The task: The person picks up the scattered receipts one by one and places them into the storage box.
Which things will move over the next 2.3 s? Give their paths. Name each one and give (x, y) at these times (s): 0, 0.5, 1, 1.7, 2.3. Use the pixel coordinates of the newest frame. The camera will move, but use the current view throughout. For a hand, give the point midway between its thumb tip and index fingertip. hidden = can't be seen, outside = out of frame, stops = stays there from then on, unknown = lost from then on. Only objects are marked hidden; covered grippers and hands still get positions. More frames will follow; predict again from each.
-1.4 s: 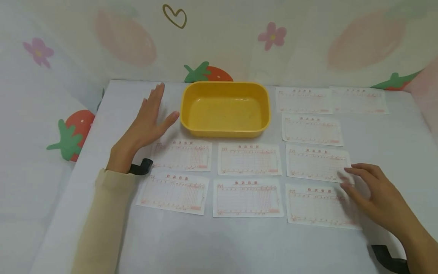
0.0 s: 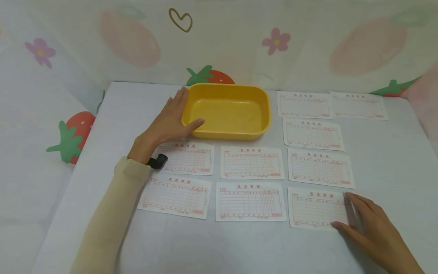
white receipt with red print: (322, 209) (323, 209) (326, 206) (324, 177) (298, 142)
right hand: (328, 204) (332, 204) (339, 200) (341, 175) (315, 137)

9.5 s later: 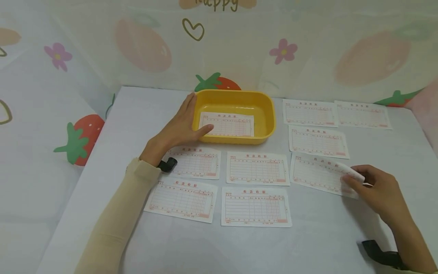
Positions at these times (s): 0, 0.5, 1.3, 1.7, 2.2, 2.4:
white receipt with red print: (326, 175) (328, 173) (330, 165) (333, 151) (304, 129) (286, 124)
right hand: (333, 171) (336, 171) (344, 161) (349, 149) (319, 128) (303, 121)

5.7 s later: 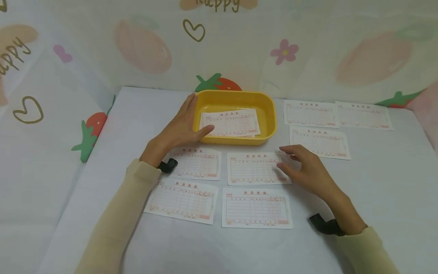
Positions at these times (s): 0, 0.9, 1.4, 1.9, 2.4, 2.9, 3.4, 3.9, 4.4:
white receipt with red print: (259, 168) (259, 168) (257, 169) (258, 166) (262, 163) (265, 161) (268, 157) (272, 136) (260, 116)
right hand: (273, 157) (272, 164) (271, 165) (273, 163) (278, 161) (282, 159) (285, 155) (290, 138) (278, 118)

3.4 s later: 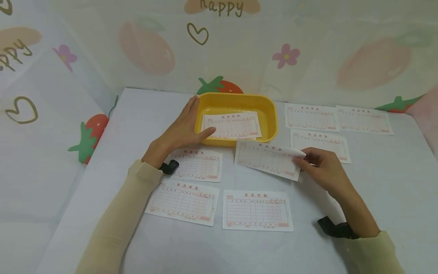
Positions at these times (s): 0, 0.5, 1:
white receipt with red print: (269, 159) (273, 139) (262, 119)
right hand: (286, 157) (290, 141) (279, 121)

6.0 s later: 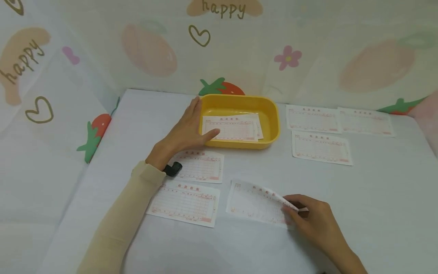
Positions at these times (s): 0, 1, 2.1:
white receipt with red print: (264, 203) (267, 148) (246, 126)
right hand: (276, 200) (286, 144) (262, 119)

